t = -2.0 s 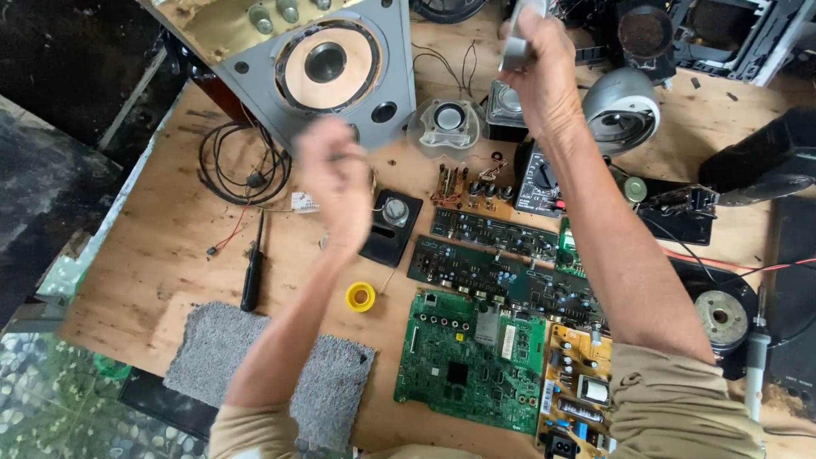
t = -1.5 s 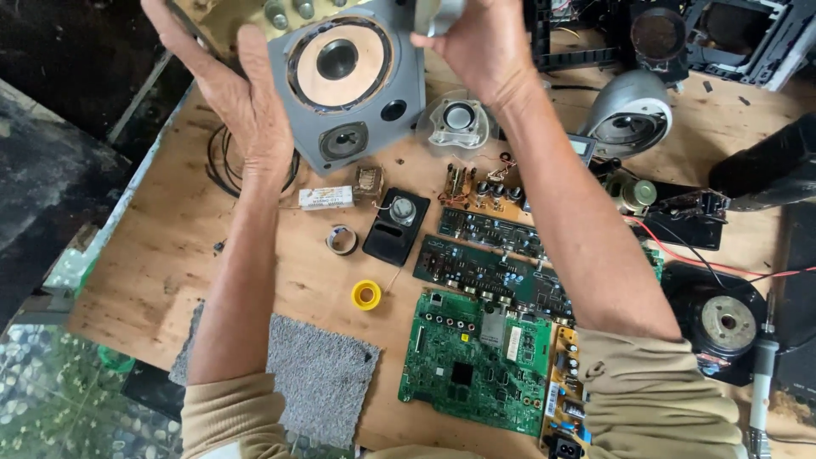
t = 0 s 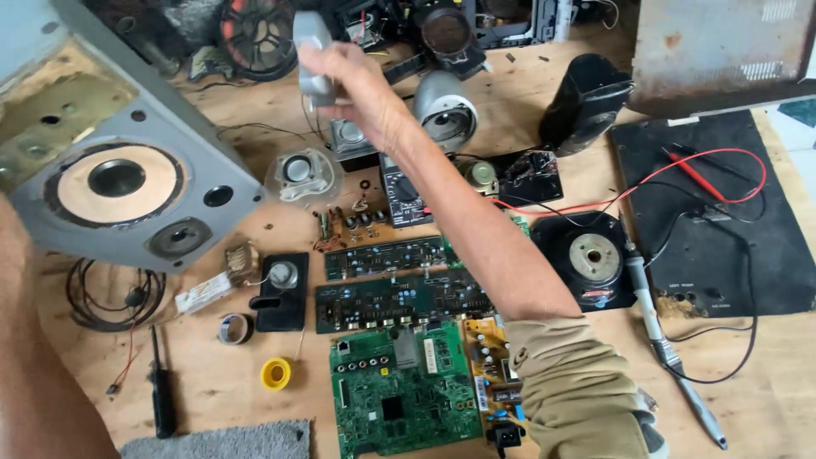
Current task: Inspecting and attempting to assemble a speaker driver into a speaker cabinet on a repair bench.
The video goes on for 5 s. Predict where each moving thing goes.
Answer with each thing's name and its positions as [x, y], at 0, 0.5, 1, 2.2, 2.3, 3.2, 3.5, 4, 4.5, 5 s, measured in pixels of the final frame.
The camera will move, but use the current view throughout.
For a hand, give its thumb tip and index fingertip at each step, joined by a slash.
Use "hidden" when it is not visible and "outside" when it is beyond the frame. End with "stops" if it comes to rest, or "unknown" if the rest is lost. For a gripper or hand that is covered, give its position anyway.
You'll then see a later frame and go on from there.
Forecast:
beige speaker cone with black center: hidden hidden [162, 230] [108, 192] [103, 189] [105, 190] [108, 192] [134, 220] [138, 239] [119, 200]
small silver plastic speaker housing: [314, 57] [342, 106] [312, 114] [159, 237] [152, 235] [163, 233] [191, 248] [267, 231] [271, 241] [233, 257]
right hand: [311, 62]/[314, 63] [329, 95]/[342, 93] [308, 119]/[304, 113] [202, 259]/[150, 206] [194, 250]/[150, 203] [207, 258]/[137, 198] [228, 276]/[167, 217] [290, 261]/[253, 203] [288, 275]/[257, 213] [261, 288]/[213, 232]

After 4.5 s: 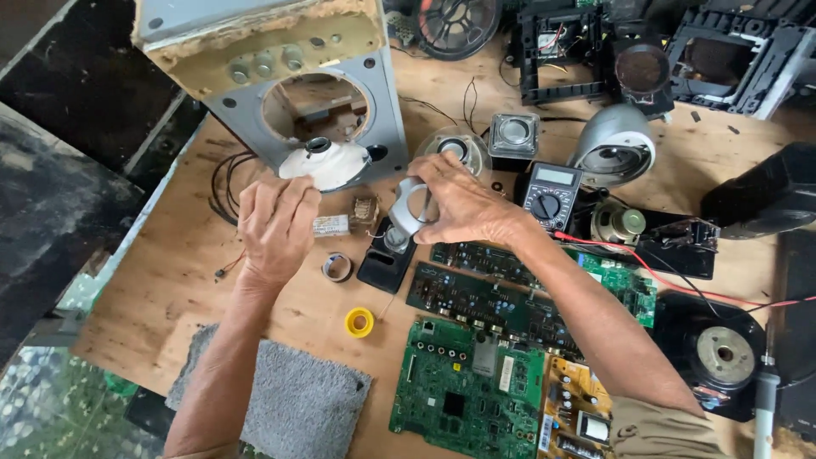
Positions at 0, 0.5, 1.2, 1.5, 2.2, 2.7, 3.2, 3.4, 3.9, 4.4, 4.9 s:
beige speaker cone with black center: [323, 162] [326, 123] [325, 107] [318, 109] [314, 122] [335, 128] [323, 116] [323, 117] [323, 112] [321, 110] [325, 105]
small silver plastic speaker housing: [413, 207] [377, 208] [354, 199] [353, 201] [360, 193] [357, 195] [361, 205] [365, 207] [357, 205] stops
left hand: [310, 189]/[315, 192] [296, 122]/[306, 124] [305, 101]/[309, 95] [300, 104]/[304, 93] [272, 114]/[280, 107] [307, 104]/[300, 110] [289, 104]/[293, 100] [282, 88]/[291, 94] [279, 92]/[298, 95] [275, 95]/[293, 93] [310, 116]/[293, 80]
right hand: [416, 243]/[410, 177] [387, 245]/[372, 179] [363, 236]/[359, 168] [363, 238]/[354, 170] [365, 233]/[361, 161] [359, 234]/[361, 151] [365, 241]/[362, 174] [372, 242]/[368, 179] [366, 239]/[360, 176] [367, 230]/[358, 176] [369, 237]/[362, 183]

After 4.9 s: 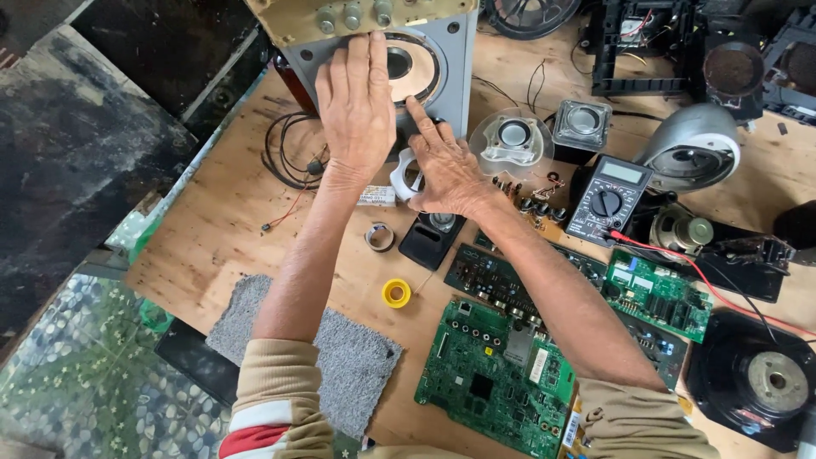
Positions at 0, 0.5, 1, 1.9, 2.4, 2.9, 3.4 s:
small silver plastic speaker housing: [408, 175] [408, 177] [408, 179] [408, 177] [406, 180] [477, 164] [615, 104]
left hand: [381, 76]/[373, 35] [392, 75]/[402, 38] [401, 82]/[405, 34] [400, 88]/[406, 36] [398, 96]/[413, 34] stops
right hand: [416, 208]/[417, 153] [415, 212]/[418, 156] [411, 211]/[409, 135] [411, 212]/[402, 128] [408, 216]/[403, 122] [477, 204]/[475, 136] [600, 135]/[625, 57]

